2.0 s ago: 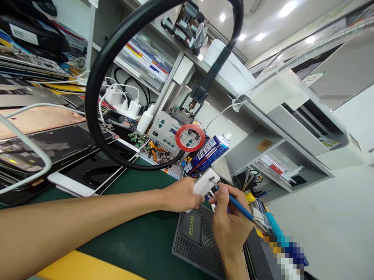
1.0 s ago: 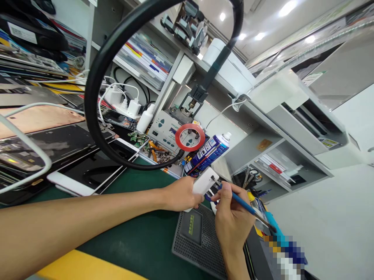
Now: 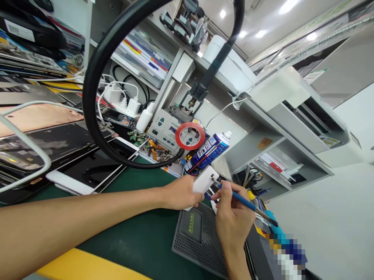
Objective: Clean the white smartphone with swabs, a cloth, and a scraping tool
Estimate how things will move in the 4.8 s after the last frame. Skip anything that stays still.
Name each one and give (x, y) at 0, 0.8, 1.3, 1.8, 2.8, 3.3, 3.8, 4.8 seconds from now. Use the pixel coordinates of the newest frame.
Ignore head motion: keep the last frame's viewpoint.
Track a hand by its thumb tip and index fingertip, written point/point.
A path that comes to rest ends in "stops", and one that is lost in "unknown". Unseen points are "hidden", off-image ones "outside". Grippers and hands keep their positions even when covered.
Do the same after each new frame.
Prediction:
right hand: (226, 183)/(222, 186) (223, 185)/(220, 188) (222, 185)/(219, 189) (221, 185)/(219, 188) (219, 187)/(216, 190) stops

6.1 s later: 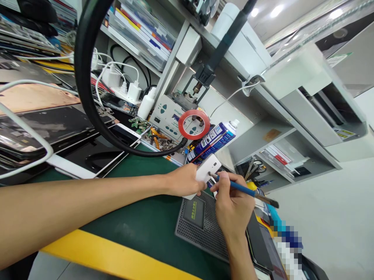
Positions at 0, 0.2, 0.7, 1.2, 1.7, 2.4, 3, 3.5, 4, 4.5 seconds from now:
white smartphone: (204, 173) (204, 173) (204, 173) (203, 173) (198, 173) (195, 173) (195, 172) (196, 172) (203, 184) (204, 184)
blue-handled scraping tool with brush end: (244, 190) (244, 190) (244, 189) (243, 189) (233, 187) (224, 185) (221, 184) (227, 184) (259, 184) (254, 183)
left hand: (207, 187)/(206, 189) (207, 187)/(206, 189) (206, 187)/(206, 189) (206, 188)/(207, 189) (206, 175)/(207, 184) (203, 154)/(204, 171) (203, 153)/(203, 172) (203, 170)/(206, 177) (202, 193)/(211, 189) (202, 198)/(213, 184)
right hand: (222, 175)/(220, 178) (222, 176)/(219, 179) (222, 176)/(219, 178) (221, 176)/(218, 178) (212, 178)/(208, 180) (211, 180)/(206, 186) (208, 178)/(204, 185) (215, 175)/(210, 179) (252, 172)/(242, 177) (245, 171)/(236, 175)

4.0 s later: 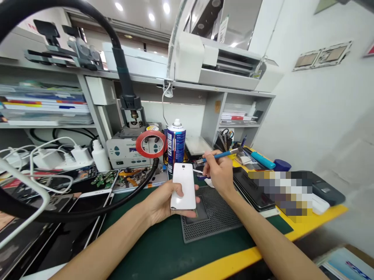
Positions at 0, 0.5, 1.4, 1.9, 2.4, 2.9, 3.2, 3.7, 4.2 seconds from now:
blue-handled scraping tool with brush end: (217, 156) (215, 158) (207, 166) (205, 167) (205, 168) (205, 168) (205, 168) (198, 177) (194, 178)
left hand: (184, 195)/(195, 184) (186, 199)/(194, 179) (187, 199)/(195, 180) (188, 199)/(192, 180) (187, 200)/(194, 181) (188, 199)/(194, 181) (188, 198)/(194, 180) (183, 181)/(193, 174) (183, 182)/(192, 175)
right hand: (207, 151)/(205, 160) (202, 154)/(201, 161) (197, 164)/(199, 175) (194, 165)/(196, 176) (195, 165)/(196, 176) (195, 166)/(196, 176) (195, 166)/(197, 177) (187, 178)/(194, 189) (183, 181)/(189, 191)

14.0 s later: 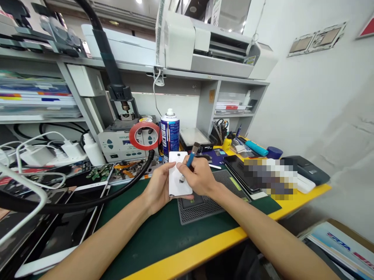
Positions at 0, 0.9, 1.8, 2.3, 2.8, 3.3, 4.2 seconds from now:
white smartphone: (179, 173) (180, 174) (180, 173) (179, 173) (172, 180) (171, 179) (173, 185)
blue-handled scraping tool with brush end: (189, 163) (190, 162) (190, 161) (199, 156) (205, 154) (205, 157) (207, 150)
left hand: (179, 164)/(187, 162) (179, 163)/(186, 162) (179, 164)/(186, 161) (182, 166)/(186, 162) (176, 158)/(179, 172) (172, 156)/(179, 173) (179, 157)/(185, 173)
right hand: (179, 164)/(187, 174) (180, 166)/(188, 174) (182, 163)/(188, 172) (189, 155)/(194, 166) (191, 155)/(194, 166) (187, 159)/(191, 168) (192, 147)/(193, 153)

